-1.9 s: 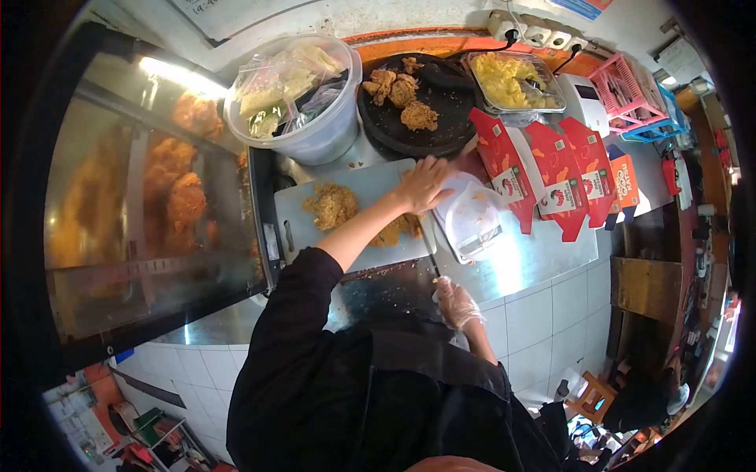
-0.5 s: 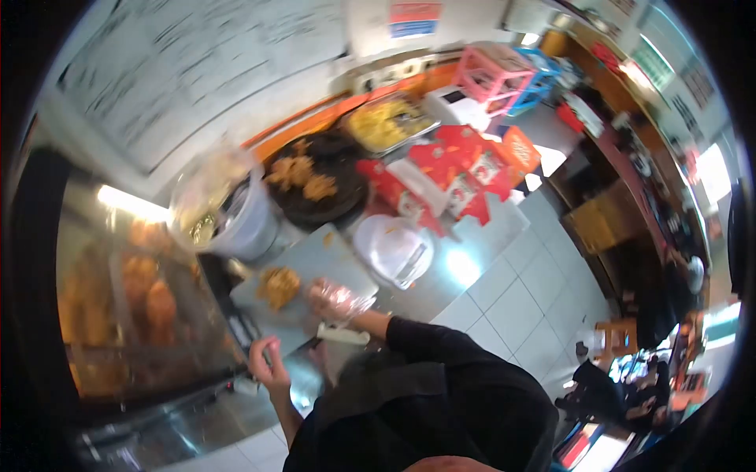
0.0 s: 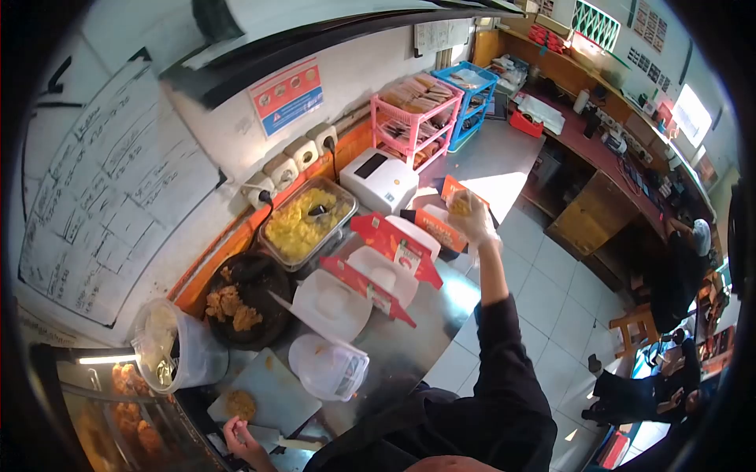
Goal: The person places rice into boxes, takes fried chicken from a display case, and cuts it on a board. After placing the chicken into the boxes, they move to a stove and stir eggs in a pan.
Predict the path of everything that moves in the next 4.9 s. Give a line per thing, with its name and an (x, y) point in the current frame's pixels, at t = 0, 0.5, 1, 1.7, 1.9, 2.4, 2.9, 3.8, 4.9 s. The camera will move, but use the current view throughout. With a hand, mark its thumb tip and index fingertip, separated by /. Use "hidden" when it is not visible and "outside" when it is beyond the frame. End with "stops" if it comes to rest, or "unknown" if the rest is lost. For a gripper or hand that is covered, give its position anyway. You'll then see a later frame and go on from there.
white-handled kitchen knife: (272, 438) (272, 438) (272, 438) (261, 433) (272, 423) (267, 413) (267, 406) (282, 423) (256, 443)
breaded chicken cutlet: (240, 405) (240, 405) (238, 409) (271, 405) stops
left hand: (236, 423)/(236, 419) (245, 446)/(242, 443) outside (228, 449)/(227, 446) (233, 403)/(231, 398) (239, 371)/(236, 364) (240, 363)/(238, 359) (249, 382)/(243, 375) (197, 451)/(188, 443)
right hand: (440, 222)/(446, 209) (426, 201)/(425, 196) (233, 425)/(226, 415) (290, 444)/(289, 433) (292, 437)/(307, 431) (294, 418)/(312, 422) (290, 415)/(307, 420) (295, 434)/(311, 434) (277, 466)/(267, 446)

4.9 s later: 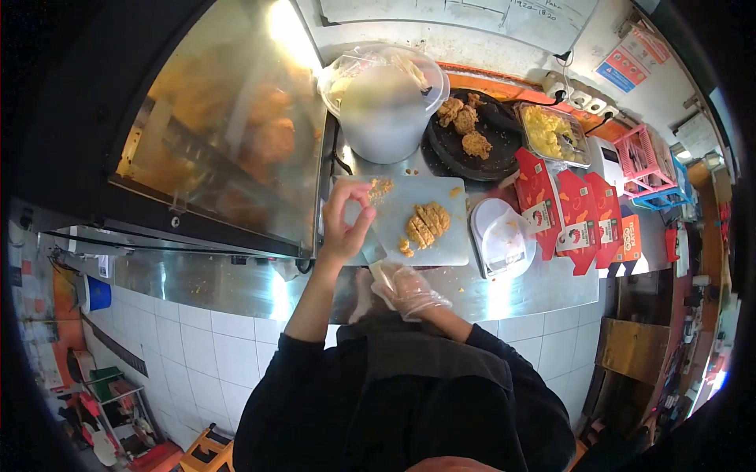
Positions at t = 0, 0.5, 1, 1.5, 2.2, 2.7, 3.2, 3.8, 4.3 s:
breaded chicken cutlet: (426, 225) (415, 237) (625, 235) hidden hidden hidden hidden hidden hidden
fried chicken piece: (476, 145) (476, 145) (476, 145) (476, 145) (473, 132) (470, 122) (501, 146) stops
black stone pestle: (501, 120) (501, 120) (501, 120) (501, 120) (501, 120) (497, 118) (494, 115) (520, 93) (510, 118)
left hand: (371, 207)/(367, 189) (343, 234)/(339, 223) (425, 188)/(419, 181) (479, 205)/(472, 202) (437, 262)/(434, 262) (357, 275)/(355, 273) (357, 244)/(355, 241) (380, 238)/(379, 234) (377, 239)/(377, 237)
right hand: (380, 287)/(388, 260) (401, 248)/(401, 231) (637, 242)/(640, 227) (635, 221)/(633, 228) (502, 149)/(500, 144) (464, 125)/(474, 108) (500, 123)/(495, 101) (519, 97)/(515, 94) (505, 116)/(506, 113)

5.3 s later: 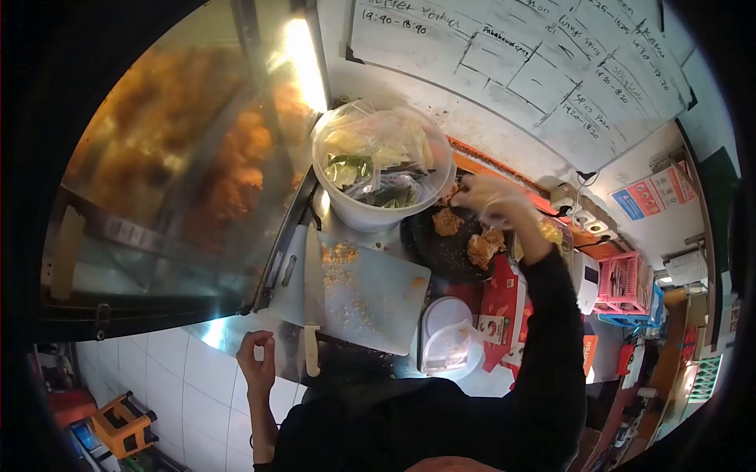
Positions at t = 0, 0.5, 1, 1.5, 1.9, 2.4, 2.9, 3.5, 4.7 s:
fried chicken piece: (484, 247) (484, 247) (484, 247) (484, 247) (484, 247) (484, 247) (481, 246) (551, 263) (508, 297)
black stone pestle: (465, 191) (449, 220) (463, 197) (477, 186) (484, 189) (488, 209) (498, 213) stops
left hand: (271, 338)/(270, 335) (278, 335)/(277, 332) (284, 328)/(284, 326) (288, 333)/(287, 331) (286, 336)/(286, 333) (300, 337)/(299, 333) (287, 341)/(286, 338) (310, 339)/(309, 337) (303, 348)/(302, 344)
right hand: (453, 203)/(460, 196) (445, 217)/(455, 211) (455, 183)/(463, 182) (465, 181)/(481, 185) (485, 194)/(495, 191) (501, 232)/(496, 219) (471, 256)/(478, 245) (545, 267)/(548, 251) (442, 227)/(478, 216)

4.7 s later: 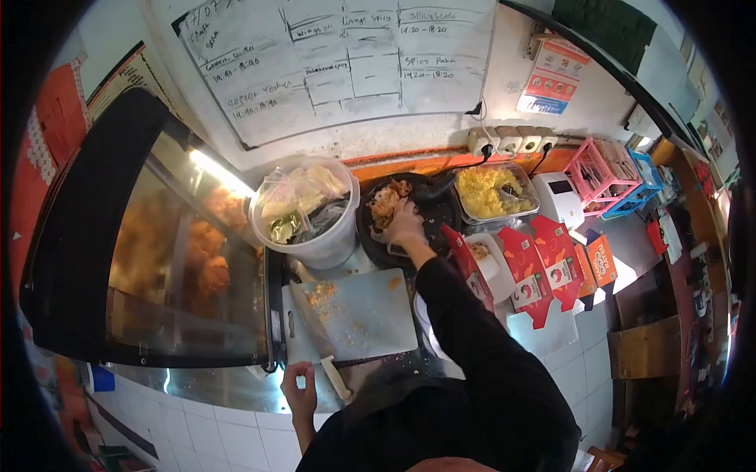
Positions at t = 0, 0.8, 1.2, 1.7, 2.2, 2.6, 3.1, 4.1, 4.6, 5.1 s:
fried chicken piece: (397, 222) (553, 225) hidden hidden hidden hidden (559, 256) hidden hidden hidden
fried chicken piece: (383, 205) (383, 205) (383, 205) (375, 214) (387, 211) (381, 207) (566, 208) hidden hidden hidden
left hand: (308, 369)/(306, 366) (366, 374)/(363, 371) (406, 374)/(404, 371) (380, 395)/(378, 393) (332, 398)/(330, 395) (341, 389)/(339, 386) (464, 325)/(459, 316) (492, 295)/(481, 260) (483, 294)/(473, 262) (486, 294)/(472, 263)
right hand: (379, 229)/(406, 203) (551, 235)/(558, 223) (524, 246)/(523, 241) (404, 216)/(405, 193) (374, 222)/(385, 198) (383, 212)/(386, 209) (589, 221)/(585, 213) (468, 239)/(467, 236) (463, 241)/(461, 236) (468, 242)/(473, 234)

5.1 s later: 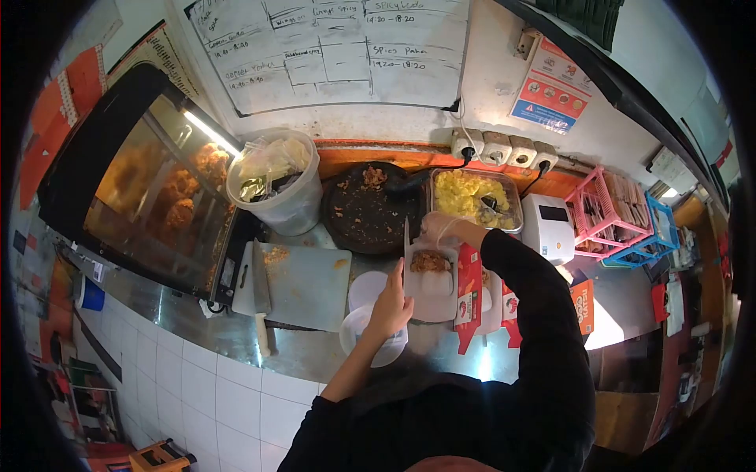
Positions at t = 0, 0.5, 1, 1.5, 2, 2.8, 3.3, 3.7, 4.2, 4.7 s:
red takeaway box: (431, 281) (433, 280) (438, 297) (438, 297) hidden hidden hidden hidden hidden hidden
left hand: (408, 297)/(398, 260) (415, 296)/(401, 263) (451, 273)/(391, 241) (352, 292)/(323, 277) (231, 370)/(198, 340) (112, 344)/(105, 333) (81, 316)/(76, 313) (59, 259)/(57, 256) (62, 230)/(65, 230) (64, 229)/(66, 229)
right hand: (419, 242)/(431, 237) (431, 243)/(442, 242) (405, 205)/(434, 162) (365, 329)/(364, 300) (298, 300)/(295, 295) (96, 347)/(101, 360) (64, 291)/(66, 294) (63, 232)/(64, 226) (66, 207)/(66, 205) (65, 206)/(66, 203)

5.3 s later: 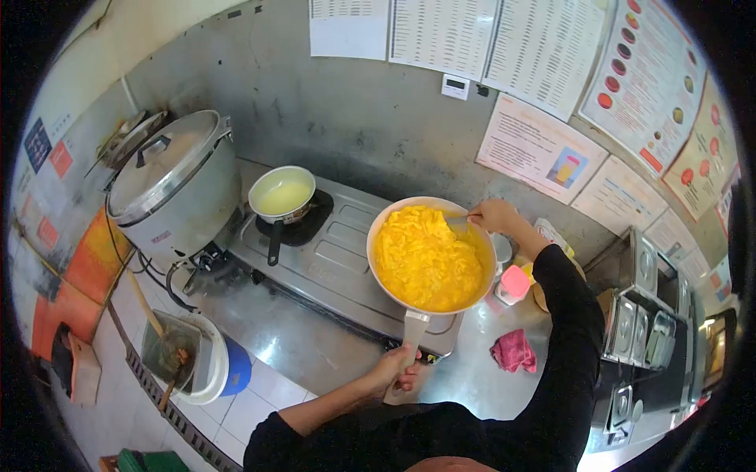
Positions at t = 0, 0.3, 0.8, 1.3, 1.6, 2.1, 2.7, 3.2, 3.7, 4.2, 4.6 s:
grey slotted spatula: (464, 219) (456, 227) (457, 265) (472, 241) (491, 227) (451, 239) (482, 262) (479, 287) (432, 261) (473, 282) (448, 286)
right hand: (471, 221)/(471, 218) (471, 230)/(474, 225) (516, 281)/(506, 268) (533, 252)/(526, 237) (516, 225)/(522, 225) (466, 239)/(465, 235) (512, 269)/(505, 259) (530, 303)/(521, 288) (448, 287)/(448, 277) (526, 283)/(527, 282) (469, 311)/(473, 307)

